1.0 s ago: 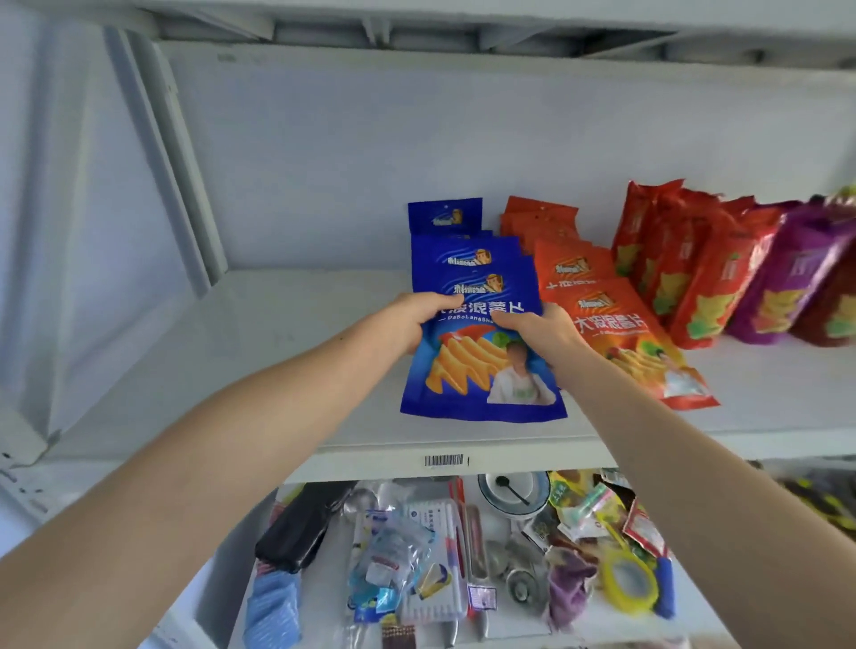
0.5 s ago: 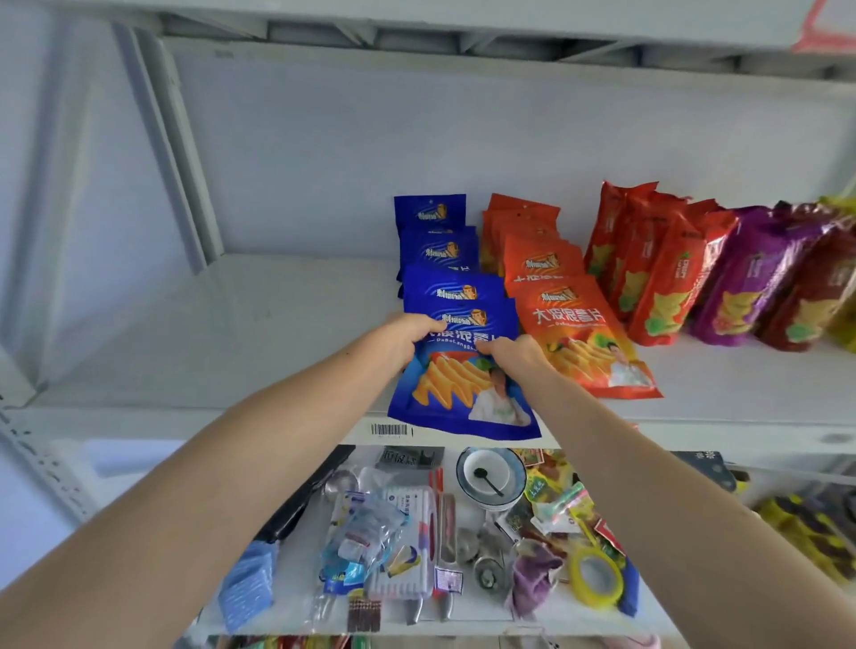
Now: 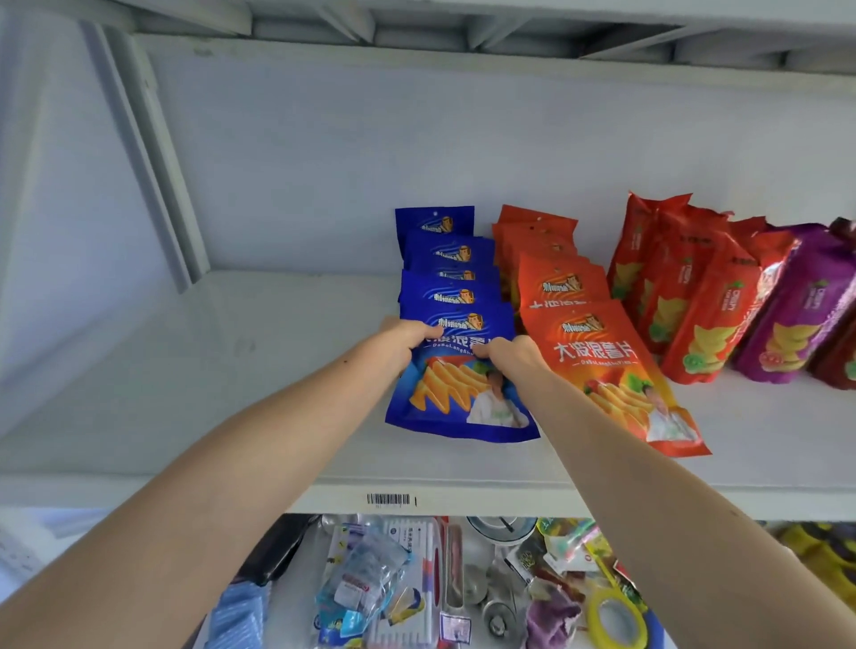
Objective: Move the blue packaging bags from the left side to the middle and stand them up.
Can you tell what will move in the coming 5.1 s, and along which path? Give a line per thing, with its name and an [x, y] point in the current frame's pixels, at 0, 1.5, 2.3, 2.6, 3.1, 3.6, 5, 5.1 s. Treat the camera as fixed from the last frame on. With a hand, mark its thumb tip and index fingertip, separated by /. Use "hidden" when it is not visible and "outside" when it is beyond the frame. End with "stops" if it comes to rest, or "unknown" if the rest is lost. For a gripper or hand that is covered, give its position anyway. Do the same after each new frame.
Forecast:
orange chip bag: [609, 372] [609, 372] [586, 361] stops
brown yam crisp pouch: [843, 341] [843, 341] [843, 341] [843, 341] [843, 341] [843, 341] [853, 314] [851, 314]
left hand: [454, 328]/[430, 332] [479, 301]/[453, 277] [572, 360]/[576, 320] [591, 351]/[589, 312] [734, 375]/[656, 304] [739, 370]/[657, 319] [817, 372]/[742, 340] [812, 371]/[738, 339]
right hand: [473, 343]/[491, 354] [533, 368]/[566, 343] [568, 393]/[617, 370] [592, 385]/[636, 366] [761, 375]/[818, 372] [753, 367]/[797, 357] [840, 382]/outside [840, 381]/outside

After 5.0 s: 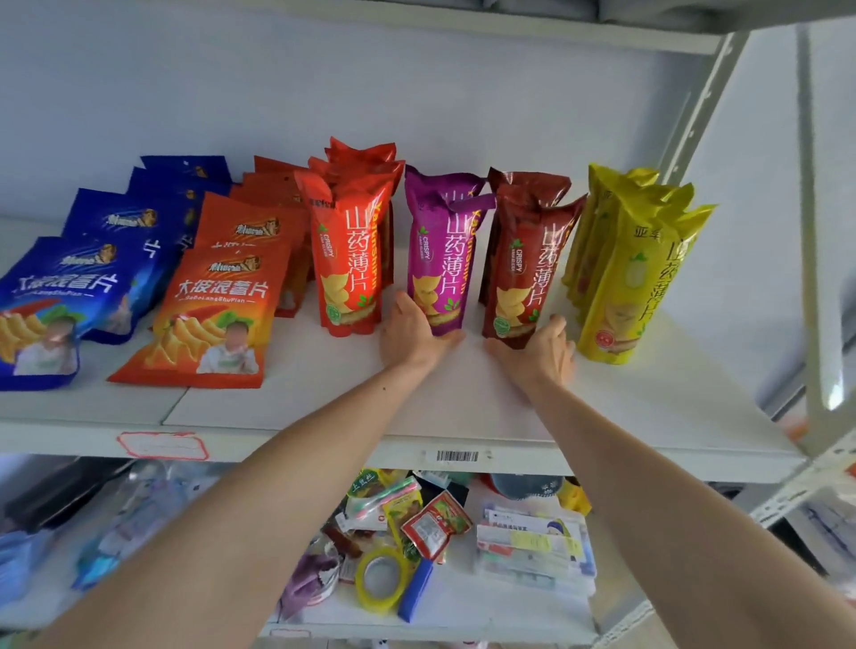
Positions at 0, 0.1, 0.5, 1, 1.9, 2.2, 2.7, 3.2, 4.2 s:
left hand: [464, 327]/[406, 293] [464, 327]/[404, 292] [458, 331]/[402, 295] [397, 341]/[348, 321] [359, 319]/[317, 304] [307, 317]/[283, 306] [82, 305]/[74, 265] [89, 321]/[106, 288] [87, 321]/[97, 285]
right hand: [487, 338]/[548, 322] [489, 336]/[544, 323] [494, 339]/[540, 328] [476, 358]/[511, 339] [439, 356]/[460, 340] [380, 359]/[391, 340] [159, 336]/[220, 297] [138, 339]/[198, 300] [135, 339]/[203, 299]

